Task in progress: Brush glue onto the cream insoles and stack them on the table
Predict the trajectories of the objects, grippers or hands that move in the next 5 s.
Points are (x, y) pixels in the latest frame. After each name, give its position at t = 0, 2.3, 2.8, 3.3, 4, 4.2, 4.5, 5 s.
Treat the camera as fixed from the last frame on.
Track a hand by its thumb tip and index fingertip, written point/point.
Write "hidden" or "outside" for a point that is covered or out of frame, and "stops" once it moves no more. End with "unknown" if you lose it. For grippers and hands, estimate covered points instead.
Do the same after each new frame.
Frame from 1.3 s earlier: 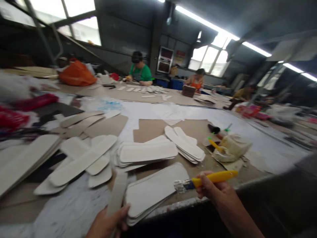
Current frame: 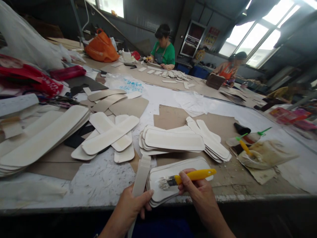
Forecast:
yellow-handled glue brush: (187, 177) hidden hidden (223, 172) (166, 172) (165, 172) (163, 174) (214, 171)
bundle of narrow cream strips: (141, 180) hidden hidden (131, 194) (141, 178) (142, 178) (145, 176) (144, 175)
single narrow cream strip: hidden hidden hidden (219, 189) (200, 194) (198, 194) (195, 195) (180, 180)

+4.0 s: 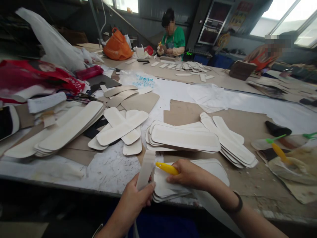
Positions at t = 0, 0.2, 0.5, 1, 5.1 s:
yellow-handled glue brush: (171, 170) (170, 170) (168, 172) (230, 176) (254, 205)
bundle of narrow cream strips: (146, 173) (146, 173) (149, 171) (148, 170) (136, 179)
cream insole: (191, 176) (191, 176) (191, 176) (191, 176) (188, 189)
single narrow cream strip: (208, 200) (207, 200) (202, 200) (187, 180) (191, 192)
left hand: (156, 181)/(151, 181) (156, 180)/(151, 181) (159, 177)/(153, 177) (159, 177)/(152, 177) (150, 184)/(147, 191)
right hand: (169, 181)/(177, 182) (169, 180)/(175, 181) (167, 180)/(171, 178) (225, 178)/(224, 181) (235, 189)/(235, 200)

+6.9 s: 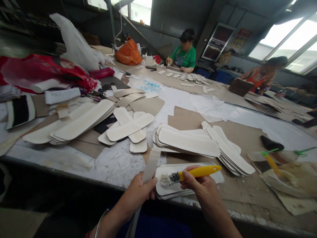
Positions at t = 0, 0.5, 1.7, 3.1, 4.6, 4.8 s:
yellow-handled glue brush: (189, 174) (221, 177) (204, 196) (211, 194) (169, 173) (172, 178)
bundle of narrow cream strips: (150, 169) (149, 171) hidden (172, 188) (147, 171) (149, 168)
single narrow cream strip: hidden hidden hidden (188, 191) (198, 196) (200, 201)
right hand: (183, 170)/(183, 173) (210, 173)/(213, 174) (187, 194)/(185, 196) (196, 188)/(193, 195) (167, 180)/(171, 181) (176, 184)/(178, 183)

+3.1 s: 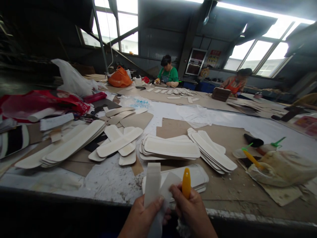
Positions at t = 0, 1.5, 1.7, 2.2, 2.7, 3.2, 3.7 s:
yellow-handled glue brush: (186, 190) (156, 180) (158, 184) (198, 173) (193, 171) (191, 170) (192, 169)
bundle of narrow cream strips: (153, 190) (133, 180) (135, 177) (135, 179) (136, 178) stops
single narrow cream strip: (167, 190) (178, 191) (182, 196) (171, 185) stops
left hand: (165, 194)/(166, 202) (147, 184)/(142, 192) (147, 185)/(143, 194) (148, 187)/(142, 194) (148, 185)/(143, 194) (148, 185)/(143, 197) (148, 184)/(144, 194)
right hand: (171, 185)/(174, 194) (154, 187)/(158, 188) (162, 190)/(165, 189) (197, 176)/(199, 178) (195, 175)/(196, 175) (193, 174)/(194, 174) (192, 173)/(193, 174)

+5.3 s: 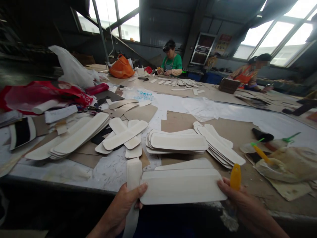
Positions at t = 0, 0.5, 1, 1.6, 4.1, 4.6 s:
yellow-handled glue brush: (234, 188) (272, 186) (259, 175) (186, 174) (300, 170) hidden
bundle of narrow cream strips: (134, 178) (139, 170) (144, 171) (148, 171) hidden hidden
cream insole: (182, 186) (220, 155) (225, 146) stops
single narrow cream strip: (182, 186) (220, 155) (225, 146) stops
left hand: (150, 183)/(148, 190) (154, 175)/(151, 185) (157, 176)/(152, 187) (159, 179)/(155, 186) unknown
right hand: (217, 181)/(219, 190) (252, 170)/(256, 180) (247, 162)/(252, 171) (176, 167)/(175, 173) (293, 166)/(290, 170) unknown

